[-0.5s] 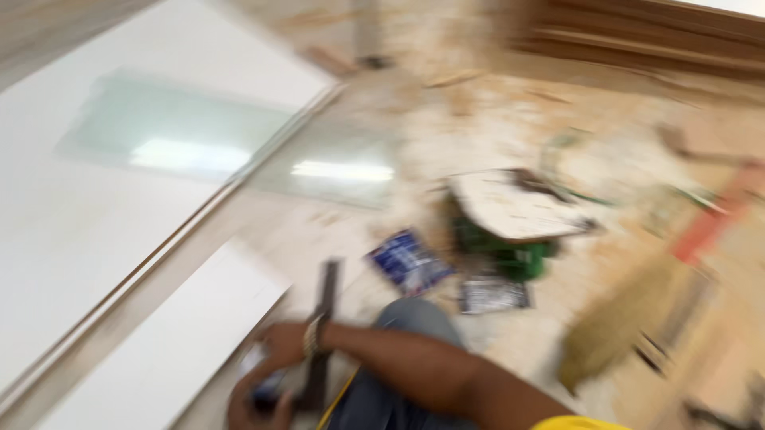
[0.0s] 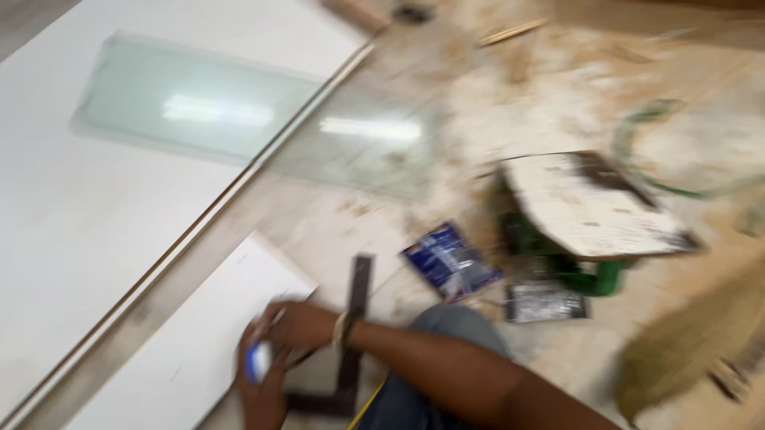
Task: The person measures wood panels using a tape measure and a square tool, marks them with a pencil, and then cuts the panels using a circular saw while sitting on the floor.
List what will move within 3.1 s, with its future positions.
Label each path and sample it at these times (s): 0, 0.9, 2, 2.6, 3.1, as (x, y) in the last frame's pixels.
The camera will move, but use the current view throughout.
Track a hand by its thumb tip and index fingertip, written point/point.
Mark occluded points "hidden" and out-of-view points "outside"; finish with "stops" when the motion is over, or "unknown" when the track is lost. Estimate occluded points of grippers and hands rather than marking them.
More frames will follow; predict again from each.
blue tape measure: (257, 361) (204, 390) (182, 376) (211, 380) (221, 381)
left hand: (284, 350)/(260, 321) (209, 380)/(203, 377) (190, 369)/(188, 366) (224, 365)/(219, 367) (233, 370)/(228, 370)
right hand: (262, 342)/(259, 345) (275, 302)/(282, 295) (221, 277)/(208, 264) (327, 284)/(322, 281) (296, 284)/(291, 281)

